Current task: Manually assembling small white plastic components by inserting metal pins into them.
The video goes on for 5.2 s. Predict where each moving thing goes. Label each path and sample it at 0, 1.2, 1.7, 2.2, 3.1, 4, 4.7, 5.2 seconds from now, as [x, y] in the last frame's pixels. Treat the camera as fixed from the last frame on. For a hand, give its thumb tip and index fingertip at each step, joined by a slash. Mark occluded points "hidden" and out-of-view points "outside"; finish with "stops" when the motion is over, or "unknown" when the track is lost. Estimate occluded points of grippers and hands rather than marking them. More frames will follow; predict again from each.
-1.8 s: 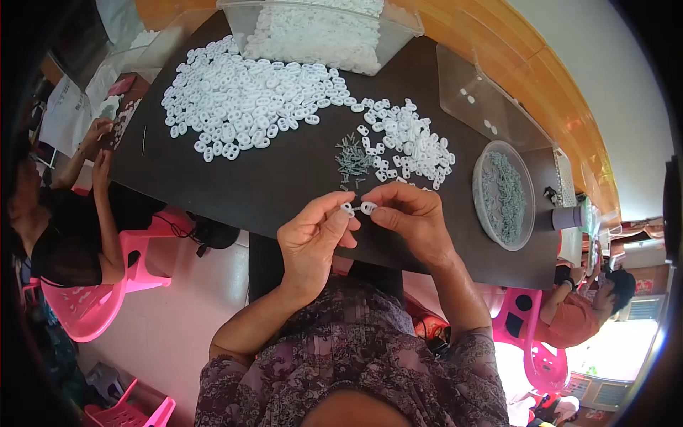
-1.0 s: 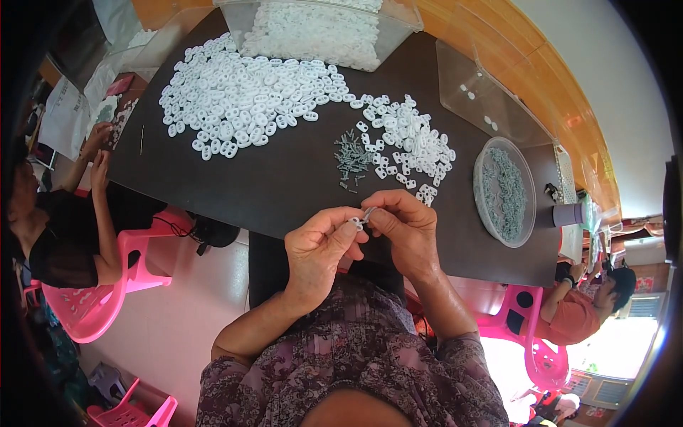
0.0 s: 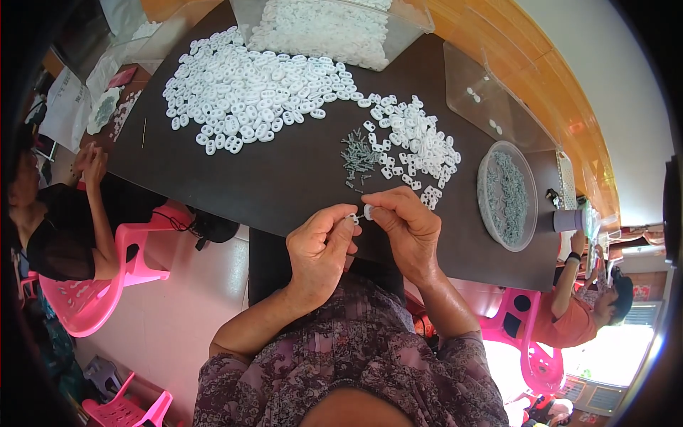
small white plastic insert with metal pin: [353, 219] [357, 219] [359, 220] [363, 216] [365, 224] [362, 232] [365, 236] [518, 122]
white oval plastic shell: [368, 211] [363, 217] [364, 218] [366, 214] [368, 223] [364, 232] [367, 237] [519, 121]
left hand: [350, 221]/[355, 209] [358, 224]/[361, 199] [359, 225]/[363, 200] [356, 217]/[361, 196] [361, 228]/[365, 213] [355, 240]/[357, 217] [363, 239]/[358, 220] [346, 196]/[358, 185]
right hand: [376, 212]/[369, 199] [373, 217]/[371, 209] [374, 216]/[372, 209] [365, 230]/[372, 205] [362, 233]/[373, 209] [354, 239]/[369, 218] [360, 240]/[370, 224] [522, 125]/[525, 118]

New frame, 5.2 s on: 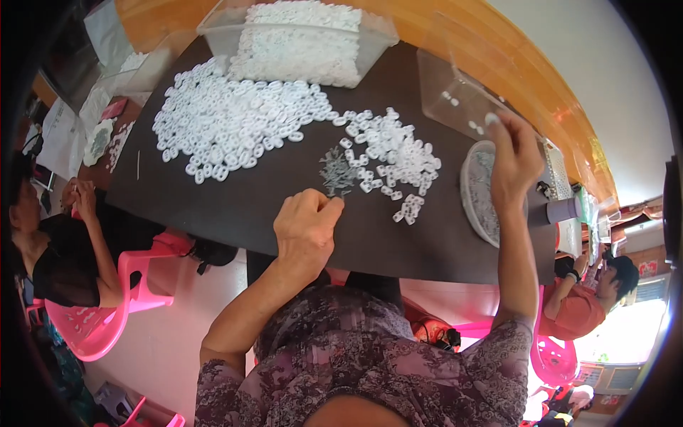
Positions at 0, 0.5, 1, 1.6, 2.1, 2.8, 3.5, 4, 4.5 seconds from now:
small grey metal pin: hidden hidden [368, 217] [397, 221] [401, 225] [377, 223] [362, 231] [357, 235] [356, 236]
left hand: [328, 214]/[338, 202] [342, 216]/[343, 216] [363, 218]/[357, 215] [363, 205]/[363, 201] [364, 196]/[363, 194] [373, 231]/[373, 226] [356, 233]/[357, 229] [352, 237]/[354, 234] [351, 237]/[351, 234]
right hand: [495, 124]/[499, 116] [500, 82]/[503, 78] [375, 228]/[375, 216] [404, 225]/[406, 225] [407, 226]/[408, 226] [384, 228]/[386, 224] [370, 235]/[370, 232] [364, 239]/[364, 236] [363, 239]/[363, 236]

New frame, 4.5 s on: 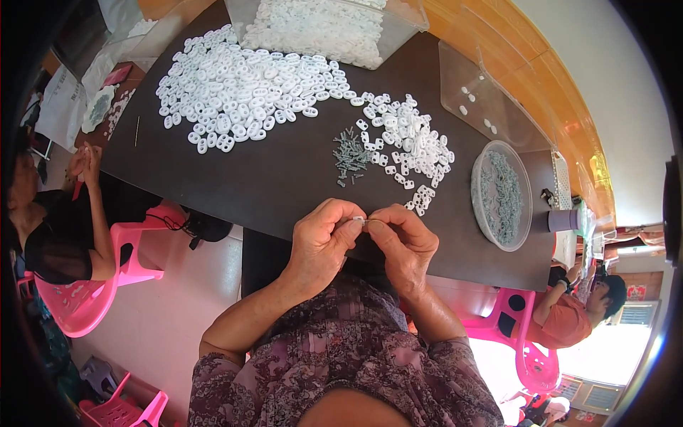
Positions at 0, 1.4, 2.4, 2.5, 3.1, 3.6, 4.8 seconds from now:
white oval plastic shell: hidden hidden [409, 146] [405, 146] [385, 182] [372, 204] [367, 206]
left hand: [360, 222]/[361, 219] [359, 226]/[361, 220] [357, 221]/[359, 217] [358, 221]/[359, 217] [352, 214]/[354, 207] [356, 209]/[359, 203] [350, 219]/[350, 206]
right hand: [373, 226]/[373, 222] [366, 226]/[368, 224] [415, 156]/[415, 145] [413, 155]/[412, 145] [390, 185]/[396, 183] [376, 205]/[374, 196] [375, 207]/[370, 195]

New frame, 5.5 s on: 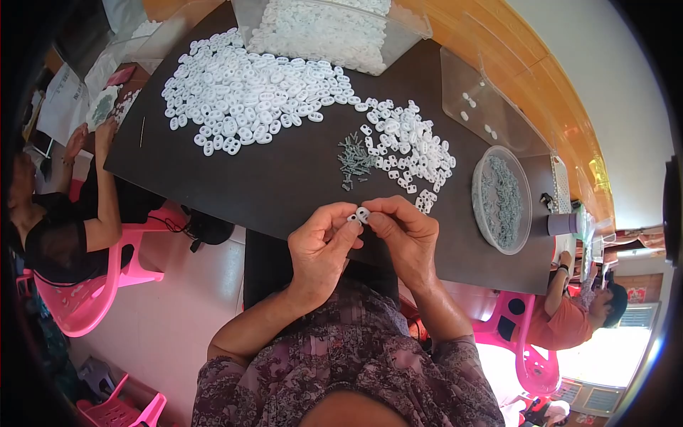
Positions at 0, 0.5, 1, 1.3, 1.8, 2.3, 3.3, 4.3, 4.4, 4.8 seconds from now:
small white plastic insert: [352, 219] [356, 221] [359, 221] [362, 224] [361, 226] [359, 229] [352, 238] [351, 242] [350, 240] [420, 195]
white oval plastic shell: [363, 215] [361, 218] [362, 220] [365, 222] [364, 225] [361, 228] [354, 238] [353, 242] [352, 240] [420, 195]
left hand: [356, 223]/[356, 208] [354, 227]/[356, 202] [351, 223]/[357, 201] [354, 228]/[358, 205] [356, 230]/[362, 208] [353, 233]/[358, 213] [343, 245]/[349, 221] [345, 242]/[349, 227] [343, 239]/[348, 225] [343, 207]/[349, 193]
right hand: [373, 217]/[368, 207] [371, 222]/[366, 210] [359, 235]/[367, 207] [362, 236]/[372, 209] [359, 239]/[371, 214] [356, 240]/[368, 216] [345, 246]/[358, 223] [344, 244]/[358, 229] [344, 242]/[357, 227] [426, 199]/[432, 193]

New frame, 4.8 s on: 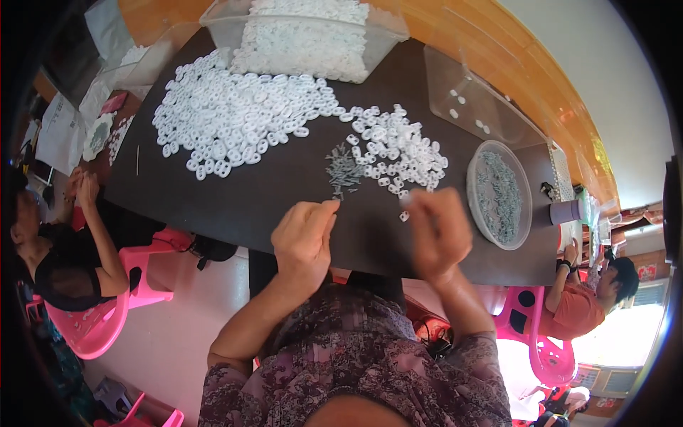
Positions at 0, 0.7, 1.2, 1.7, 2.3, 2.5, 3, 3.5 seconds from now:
left hand: [332, 219]/[336, 205] [333, 208]/[350, 193] [333, 211]/[344, 196] [332, 208]/[337, 199] [334, 207]/[337, 198] [339, 200]/[343, 191] [374, 186]/[380, 182] [379, 187]/[377, 185]
right hand: [412, 204]/[418, 197] [484, 92]/[483, 83] [364, 196]/[362, 188] [363, 198]/[359, 188] [361, 204]/[363, 203] [380, 220]/[383, 216] [417, 222]/[420, 215] [421, 222]/[424, 216]

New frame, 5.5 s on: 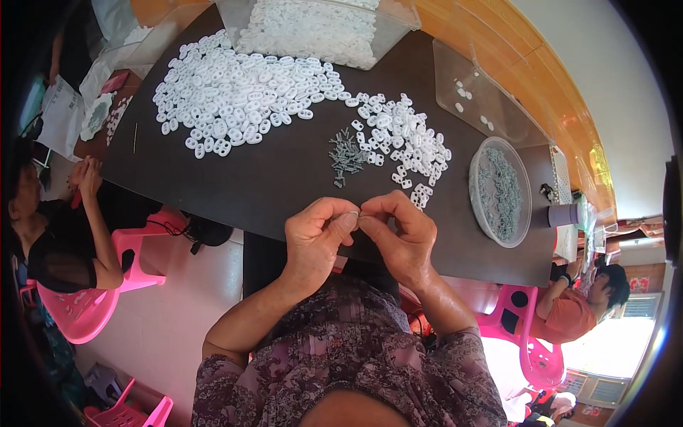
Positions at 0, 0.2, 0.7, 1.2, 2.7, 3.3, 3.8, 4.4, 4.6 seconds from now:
white oval plastic shell: hidden hidden hidden [396, 113] [368, 212] [370, 213] [366, 211] stops
left hand: [355, 216]/[357, 215] [350, 213]/[353, 209] [349, 216]/[351, 208] [345, 210]/[350, 202] [351, 215]/[358, 210] [349, 219]/[351, 208] [350, 222]/[351, 211] stops
right hand: [366, 221]/[368, 210] [362, 218]/[365, 208] [359, 217]/[360, 209] [400, 120]/[398, 109] [367, 219]/[366, 205] [373, 216]/[368, 202] [372, 212]/[369, 198] [371, 218]/[370, 207] [370, 218]/[370, 208]

